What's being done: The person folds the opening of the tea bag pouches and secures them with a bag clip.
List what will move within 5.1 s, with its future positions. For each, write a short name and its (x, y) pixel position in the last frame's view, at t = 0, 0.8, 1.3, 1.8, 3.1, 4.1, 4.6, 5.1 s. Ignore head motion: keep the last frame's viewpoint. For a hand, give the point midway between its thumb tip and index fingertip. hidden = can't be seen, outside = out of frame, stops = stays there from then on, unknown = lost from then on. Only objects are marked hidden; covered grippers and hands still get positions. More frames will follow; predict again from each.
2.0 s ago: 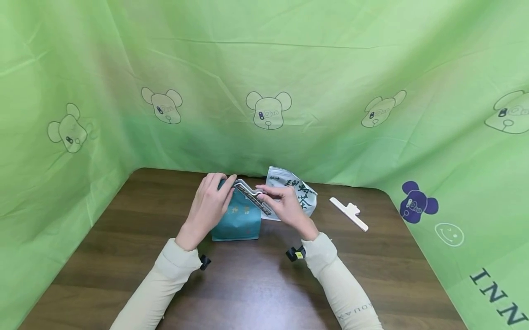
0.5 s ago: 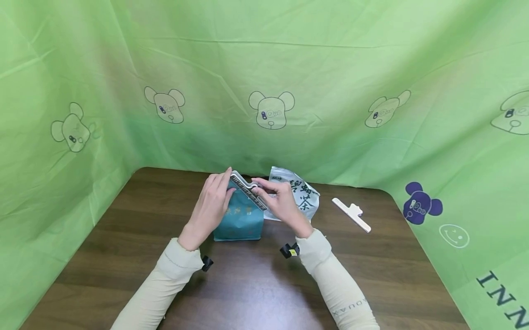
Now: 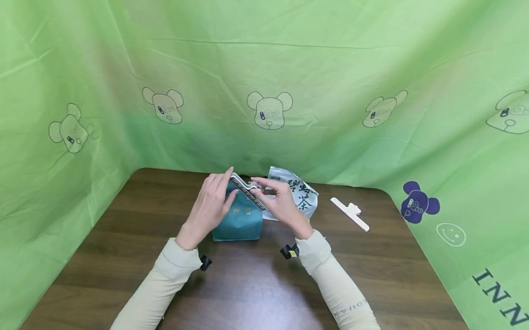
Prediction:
teal tea pouch: (237, 212) (236, 213) (235, 206) (233, 190) (228, 185) stops
white tea pouch with green characters: (293, 194) (293, 194) (293, 194) (293, 194) (291, 198) (269, 213) (262, 216) (261, 215)
black and white bag clip: (248, 191) (246, 189) (242, 180) (239, 165) (243, 169) stops
left hand: (249, 180) (251, 183) (249, 175) (247, 161) (301, 175) (275, 188) (269, 191) (294, 198)
right hand: (266, 185) (256, 190) (253, 182) (252, 167) (315, 179) (292, 192) (287, 202) (297, 204)

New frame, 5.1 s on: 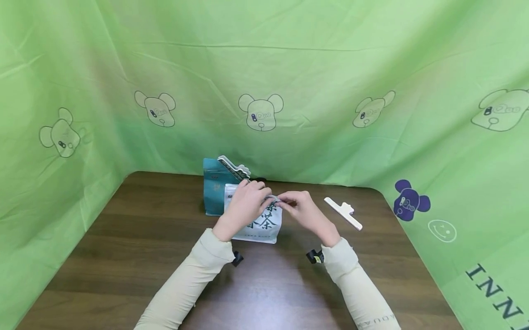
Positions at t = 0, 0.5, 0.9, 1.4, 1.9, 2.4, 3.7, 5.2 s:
left hand: (286, 198) (285, 197) (285, 197) (278, 197) (282, 201) (278, 201) (270, 196) (270, 195)
right hand: (289, 203) (287, 202) (288, 203) (289, 202) (288, 208) (284, 212) (279, 205) (274, 201)

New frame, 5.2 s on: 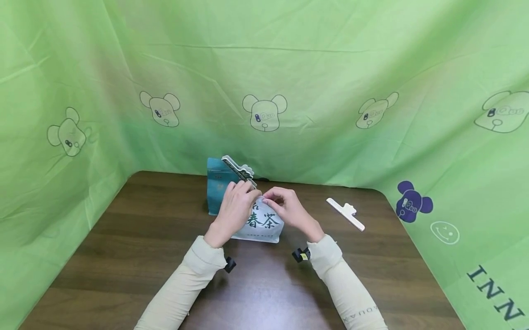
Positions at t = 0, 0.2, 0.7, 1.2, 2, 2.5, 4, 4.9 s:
right hand: (277, 201) (278, 201) (280, 201) (282, 201) (286, 203) (286, 203) (289, 207) (278, 201)

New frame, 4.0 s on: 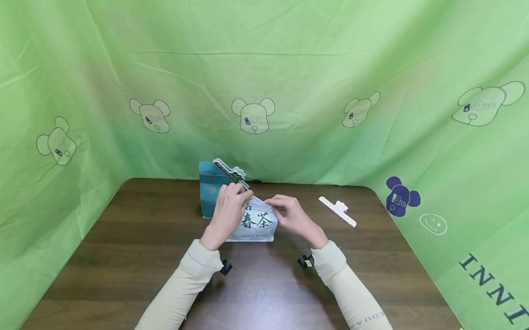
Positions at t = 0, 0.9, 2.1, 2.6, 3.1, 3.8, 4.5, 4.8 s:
right hand: (282, 206) (270, 201) (269, 201) (268, 201) (271, 198) (272, 198) (274, 199) (276, 201)

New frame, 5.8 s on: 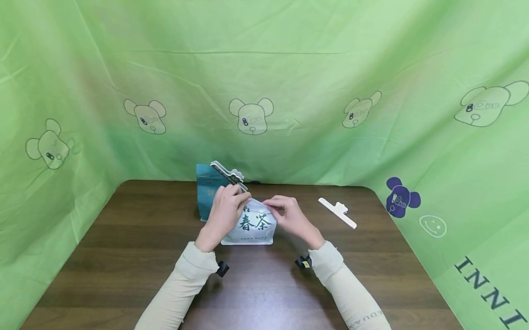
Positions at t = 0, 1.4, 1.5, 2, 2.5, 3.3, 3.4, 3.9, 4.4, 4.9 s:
right hand: (279, 206) (282, 208) (282, 207) (282, 206) (304, 201) (339, 198) (343, 198) (352, 205) (350, 207) (348, 208)

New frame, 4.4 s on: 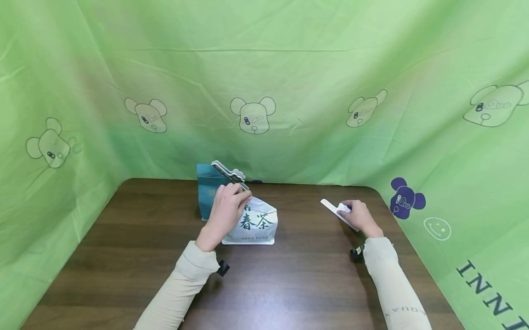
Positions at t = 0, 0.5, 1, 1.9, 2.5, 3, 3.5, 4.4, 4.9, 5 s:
pale lavender bag clip: (340, 214) (338, 218) (333, 221) (299, 212) (291, 208) (288, 211) (283, 212) (270, 207) stops
right hand: (353, 208) (351, 209) (344, 211) (311, 208) (305, 204) (304, 205) (298, 208) (285, 202) stops

